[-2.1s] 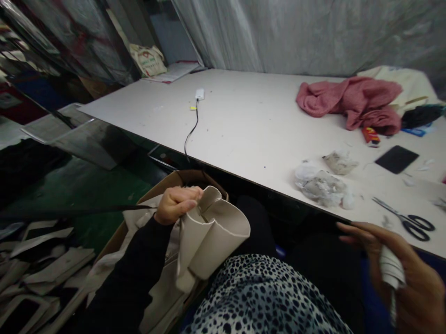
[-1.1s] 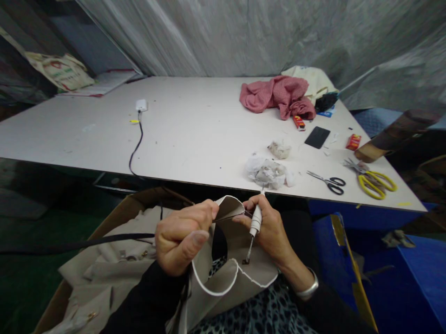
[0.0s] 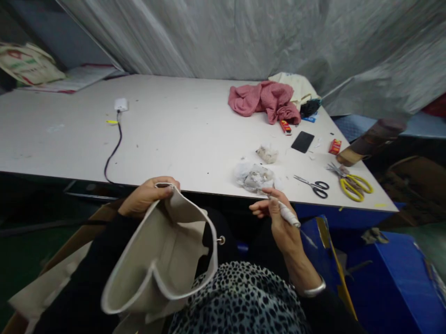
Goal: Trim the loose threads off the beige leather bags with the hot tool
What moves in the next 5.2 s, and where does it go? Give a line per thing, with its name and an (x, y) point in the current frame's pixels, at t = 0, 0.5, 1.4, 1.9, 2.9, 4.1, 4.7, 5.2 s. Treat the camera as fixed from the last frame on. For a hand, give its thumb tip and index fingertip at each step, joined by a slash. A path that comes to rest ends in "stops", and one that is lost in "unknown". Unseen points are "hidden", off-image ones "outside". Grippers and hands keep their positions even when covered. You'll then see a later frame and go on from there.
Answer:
beige leather bag: (205, 273) (203, 262) (205, 257) (227, 266) (230, 263) (218, 262) (219, 266) (220, 266)
white-wrapped hot tool: (287, 213) (290, 192) (285, 189) (282, 202) (294, 203) (276, 196) (269, 204) (267, 224)
right hand: (271, 198)/(263, 192) (274, 181)/(272, 182) (270, 179)/(269, 180) (261, 200)/(258, 207) (277, 194)/(270, 200) (259, 192)/(253, 200) (249, 203)/(246, 211) (246, 218)/(243, 220)

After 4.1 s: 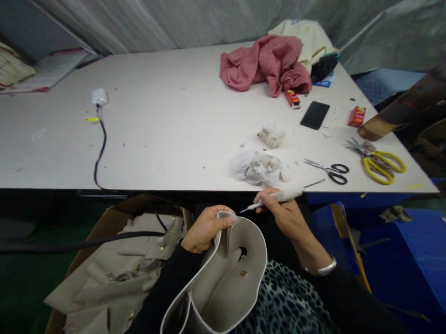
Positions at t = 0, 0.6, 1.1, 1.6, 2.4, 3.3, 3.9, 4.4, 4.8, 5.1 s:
beige leather bag: (220, 278) (221, 283) (222, 282) (223, 293) (186, 234) (195, 231) (189, 230) (154, 329) (197, 298) (203, 287)
white-wrapped hot tool: (284, 196) (275, 205) (274, 230) (271, 225) (264, 237) (225, 220) (233, 220) (246, 255) (245, 237) (249, 229)
left hand: (239, 219)/(234, 218) (242, 223)/(236, 222) (240, 221)/(234, 220) (241, 226)/(235, 226) (155, 227)/(153, 226) (170, 233)/(168, 234) (162, 236)/(159, 237) unknown
right hand: (262, 193)/(256, 201) (251, 205)/(248, 213) (248, 225)/(245, 225) (258, 210)/(252, 212) (246, 229)/(247, 224) (224, 222)/(222, 215) (225, 220)/(230, 216) (213, 262)/(238, 243) (228, 231)/(241, 230) (234, 223)/(242, 224)

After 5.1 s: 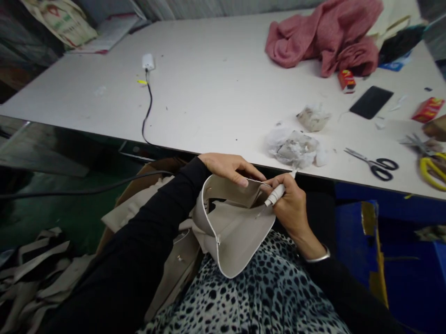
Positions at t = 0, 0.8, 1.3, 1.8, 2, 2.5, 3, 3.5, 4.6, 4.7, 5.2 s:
beige leather bag: (230, 227) (226, 223) (236, 215) (240, 210) (241, 212) (241, 220) (244, 221) (240, 219) stops
white-wrapped hot tool: (276, 194) (277, 186) (336, 167) (329, 163) (326, 161) (317, 178) (312, 170) (343, 164) (314, 170) (312, 170) (307, 188)
left hand: (245, 194)/(266, 184) (265, 182)/(263, 179) (272, 185)/(270, 186) (273, 178)/(268, 179) (273, 178)/(269, 179) (275, 183)/(271, 183) (278, 187)/(274, 187) (273, 182)/(271, 182) (270, 179)/(265, 179) stops
right hand: (262, 186)/(270, 188) (268, 175)/(271, 176) (317, 152)/(316, 152) (309, 150)/(308, 151) (309, 149)/(307, 151) (292, 169)/(287, 177) (290, 168)/(288, 180) (323, 149)/(315, 155) (290, 166)/(285, 174) (289, 166)/(284, 174) (282, 178)/(278, 182)

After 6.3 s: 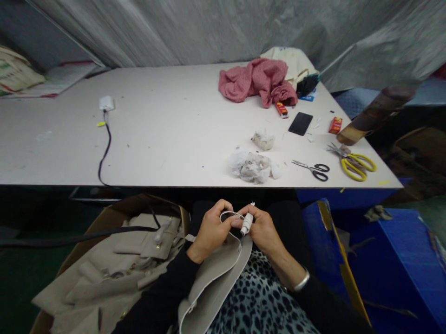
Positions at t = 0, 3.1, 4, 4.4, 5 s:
beige leather bag: (141, 241) (190, 289) (225, 297) (199, 301) (183, 297)
white-wrapped hot tool: (247, 223) (255, 224) (263, 230) (257, 235) (247, 227)
left hand: (236, 218)/(232, 216) (132, 231)/(175, 214) unknown
right hand: (231, 221)/(237, 221) (236, 222)/(248, 217) (244, 223)/(255, 220) (236, 234)/(245, 225) (231, 224)/(238, 220)

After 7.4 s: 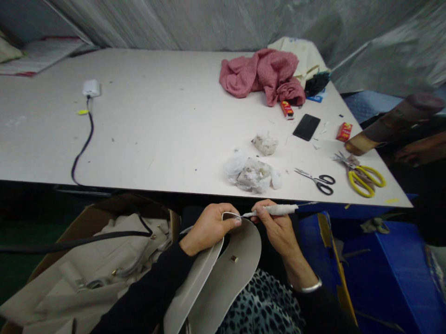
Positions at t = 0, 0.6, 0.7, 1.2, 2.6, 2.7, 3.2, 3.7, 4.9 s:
beige leather bag: (220, 276) (222, 260) (218, 257) (201, 253) (211, 277) (210, 277) (206, 280) (185, 293) (190, 235)
white-wrapped hot tool: (279, 211) (289, 202) (297, 197) (283, 189) (273, 203) (271, 203) (266, 244) (314, 265) (232, 238)
left hand: (240, 221)/(240, 221) (239, 215)/(235, 218) (232, 205)/(226, 207) (216, 198)/(211, 201) (232, 211)/(226, 212) (232, 211)/(227, 211) (230, 212)/(225, 213) (142, 194)/(140, 189) (152, 241)/(151, 239)
right hand: (258, 205)/(254, 211) (270, 194)/(263, 204) (276, 187)/(269, 191) (265, 180)/(262, 179) (247, 201)/(243, 204) (246, 200)/(242, 202) (239, 223)/(235, 221) (285, 227)/(281, 222) (224, 234)/(224, 226)

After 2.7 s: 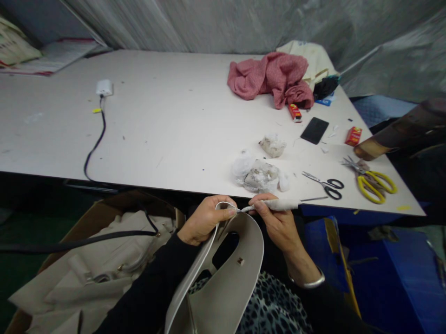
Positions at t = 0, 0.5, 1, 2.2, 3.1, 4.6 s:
beige leather bag: (220, 276) (215, 279) (197, 291) (198, 234) (180, 313) (204, 279)
white-wrapped hot tool: (281, 205) (275, 246) (328, 269) (240, 239) (276, 272) (300, 203)
left hand: (241, 212)/(235, 212) (239, 212)/(233, 213) (159, 191)/(155, 186) (161, 239)/(159, 236) (113, 323)/(110, 329) (236, 217)/(230, 216)
right hand: (255, 201)/(251, 204) (249, 224)/(244, 222) (298, 229)/(293, 224) (232, 235)/(232, 227) (236, 264)/(256, 248) (281, 190)/(278, 187)

